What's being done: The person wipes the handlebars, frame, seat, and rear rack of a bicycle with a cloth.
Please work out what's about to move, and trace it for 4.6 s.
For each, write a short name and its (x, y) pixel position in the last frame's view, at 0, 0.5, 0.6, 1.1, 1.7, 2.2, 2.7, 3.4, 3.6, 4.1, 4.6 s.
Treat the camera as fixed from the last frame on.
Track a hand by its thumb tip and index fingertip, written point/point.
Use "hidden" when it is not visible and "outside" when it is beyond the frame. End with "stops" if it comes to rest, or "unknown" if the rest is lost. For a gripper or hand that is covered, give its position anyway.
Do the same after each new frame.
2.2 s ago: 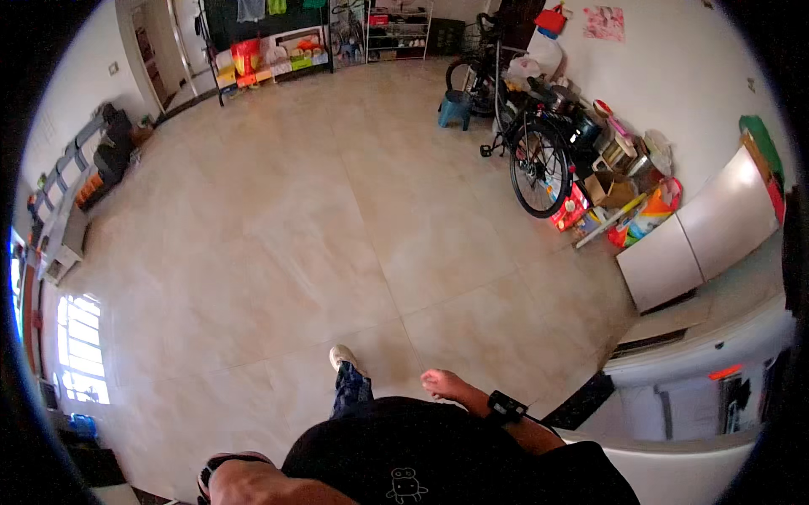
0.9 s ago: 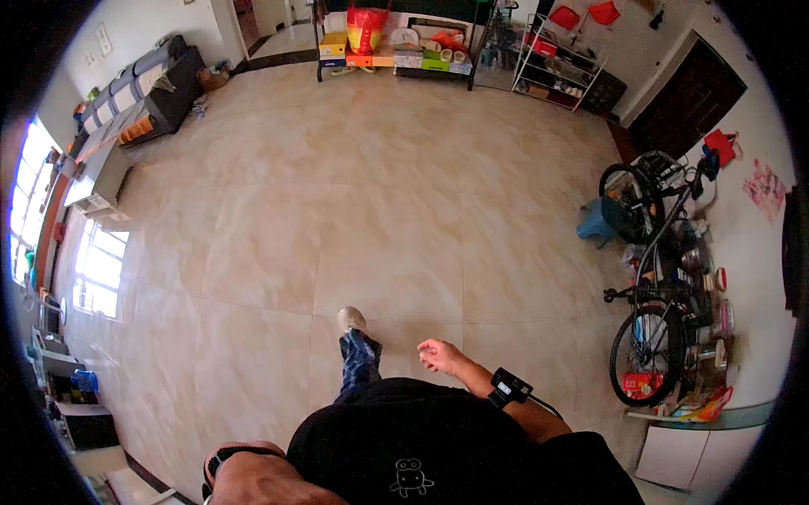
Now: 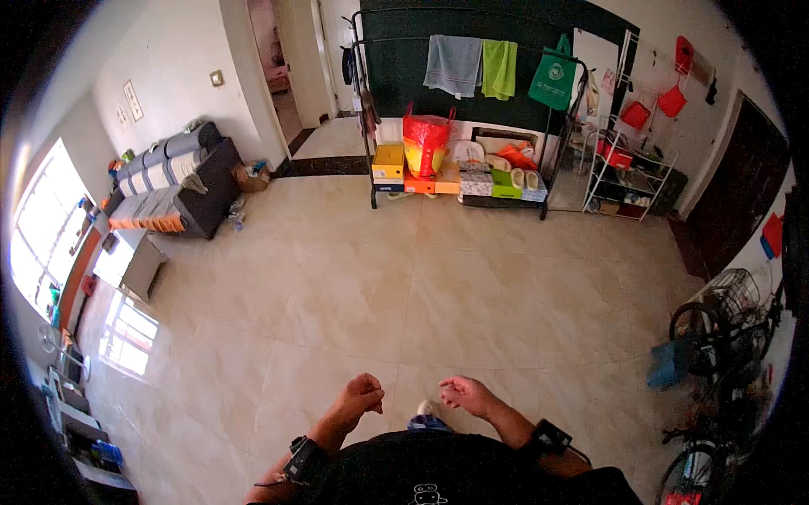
pink cloth: (370, 121) (370, 121) (370, 121) (370, 121) (370, 121) (370, 121) (370, 121) (370, 121) (370, 121) (365, 116) (365, 105)
left hand: (383, 388)/(377, 390) (329, 284)/(331, 290) (329, 266)/(332, 268) (341, 182)/(345, 187) (340, 132)/(343, 137) (342, 118)/(344, 119) unknown
right hand: (445, 390)/(440, 384) (411, 290)/(408, 291) (410, 277)/(408, 276) (409, 219)/(409, 221) (408, 155)/(408, 157) (418, 147)/(420, 150) (397, 143)/(400, 146) (392, 144)/(394, 147) stops

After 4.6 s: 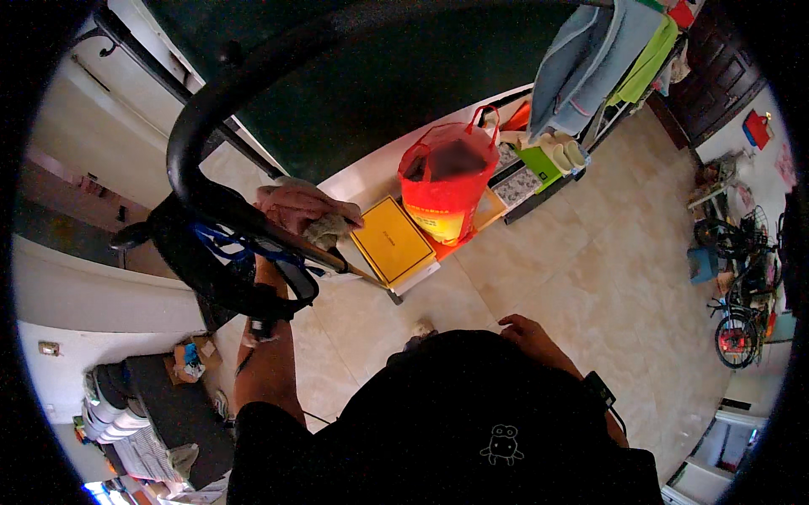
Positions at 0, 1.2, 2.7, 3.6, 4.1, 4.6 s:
pink cloth: (298, 207) (315, 221) (436, 332) (670, 336) (694, 322) (715, 319)
left hand: (274, 230)/(274, 225) (292, 245)/(297, 238) (416, 331)/(419, 322) (668, 293)/(666, 289) (688, 306)/(683, 311) (717, 304)/(709, 308)
right hand: (505, 332)/(502, 324) (386, 248)/(373, 234) (442, 325)/(428, 299) (659, 355)/(659, 343) (704, 329)/(700, 318) (713, 330)/(712, 322)

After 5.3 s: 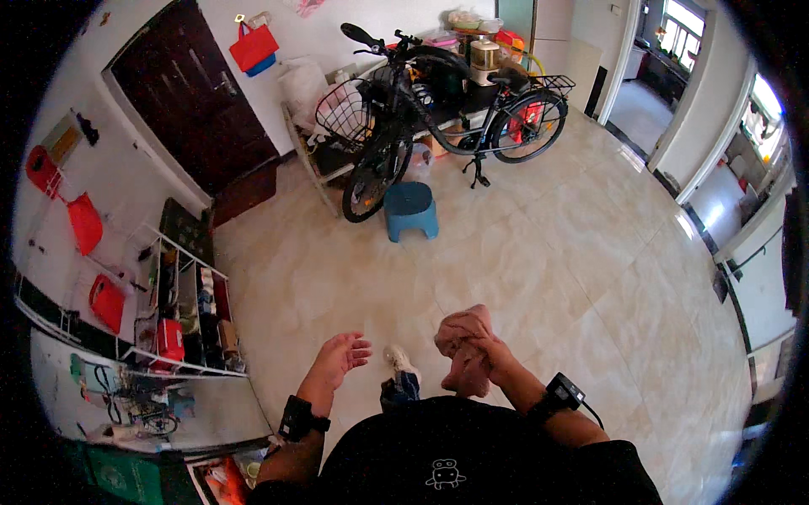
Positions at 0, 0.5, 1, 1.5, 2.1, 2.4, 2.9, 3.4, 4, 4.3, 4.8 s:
pink cloth: (464, 346) (433, 253) (422, 141) (409, 118) (388, 142) (380, 154) (339, 136) (344, 142) (411, 117) (389, 106) (350, 92)
black bicycle with wire basket: (430, 129) (430, 129) (430, 129) (430, 129) (430, 150) (453, 162) (469, 162) (458, 164) (442, 166) (450, 158) (468, 155)
left hand: (351, 333)/(360, 332) (306, 216)/(313, 217) (286, 173)/(289, 173) (305, 118)/(305, 120) (340, 110)/(341, 113) (347, 109)/(353, 112) (343, 114)/(353, 120) (343, 111)/(351, 109) (337, 116)/(345, 108) (338, 118)/(346, 109) (330, 127)/(344, 115)
right hand: (474, 335)/(465, 323) (448, 233)/(443, 233) (427, 128)/(436, 131) (406, 127)/(417, 113) (374, 155)/(387, 149) (361, 163)/(374, 161) (324, 139)/(337, 140) (335, 148)/(349, 148) (406, 118)/(422, 115) (382, 107)/(397, 100) (340, 109)/(341, 99)

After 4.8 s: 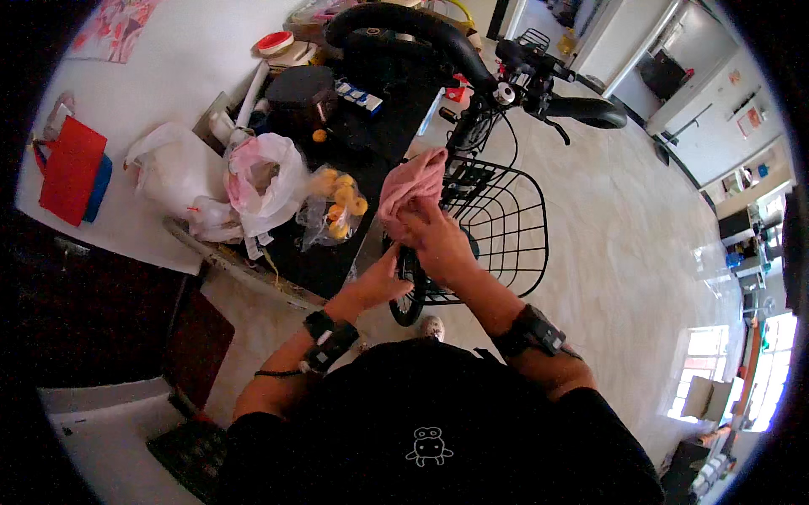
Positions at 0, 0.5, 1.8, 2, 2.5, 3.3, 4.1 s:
pink cloth: (412, 189) (431, 289) (489, 205) (475, 213) (474, 231) (451, 243) (419, 233)
black bicycle with wire basket: (470, 158) (469, 156) (462, 164) (457, 166) stops
left hand: (408, 275)/(406, 233) (420, 207)/(401, 179) (401, 214)/(397, 183) (399, 219)/(396, 187) stops
right hand: (419, 238)/(401, 212) (451, 328)/(436, 313) (493, 196)/(494, 186) (477, 213)/(485, 192) (484, 236)/(485, 221) (461, 240)/(459, 231) (427, 241)/(427, 222)

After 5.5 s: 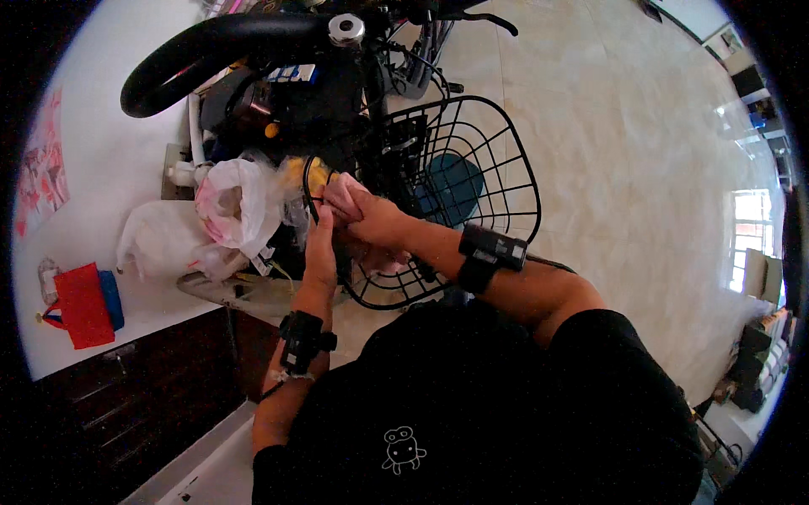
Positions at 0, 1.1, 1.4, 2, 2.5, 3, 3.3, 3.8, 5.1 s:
pink cloth: (356, 217) (427, 236) (465, 221) (440, 232) (461, 186) (440, 161) (447, 178) (505, 109) (502, 237)
black bicycle with wire basket: (386, 126) (382, 128) (376, 132) (388, 128) (387, 128) (382, 122) (370, 132) (381, 120) (389, 113)
left hand: (323, 204)/(329, 183) (329, 196)/(329, 178) (324, 200)/(325, 185) (329, 194)/(327, 176) (330, 195)/(325, 176) (329, 199)/(323, 181) (327, 212)/(317, 188) (327, 200)/(334, 207) (327, 205)/(330, 202)
right hand: (355, 221)/(349, 185) (434, 253)/(427, 252) (472, 233)/(458, 225) (453, 251)/(446, 242) (452, 192)/(453, 176) (451, 168)/(438, 154) (431, 189)/(428, 177) (542, 120)/(534, 97) (515, 217)/(497, 209)

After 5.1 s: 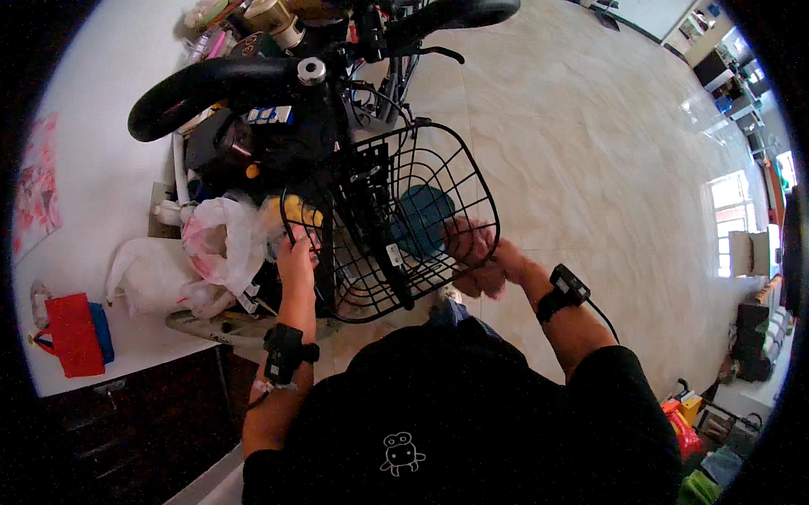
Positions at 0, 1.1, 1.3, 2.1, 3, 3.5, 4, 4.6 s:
pink cloth: (471, 252) (467, 250) (448, 212) (433, 209) (358, 324) (438, 310) (416, 304) (313, 310)
black bicycle with wire basket: (356, 145) (372, 145) (364, 145) (369, 147) (337, 184) (341, 178) (326, 180) (307, 180)
left hand: (306, 232)/(308, 230) (302, 224)/(300, 214) (291, 238)/(288, 217) (288, 234)/(284, 225) (325, 240)/(318, 223) (341, 247)/(326, 225) (334, 246)/(319, 229) (303, 315)/(302, 284)
right hand: (482, 232)/(464, 227) (478, 237)/(468, 237) (448, 225)/(439, 224) (428, 195)/(418, 206) (370, 312)/(360, 312) (460, 291)/(455, 278) (383, 307)/(397, 283) (316, 287)/(319, 273)

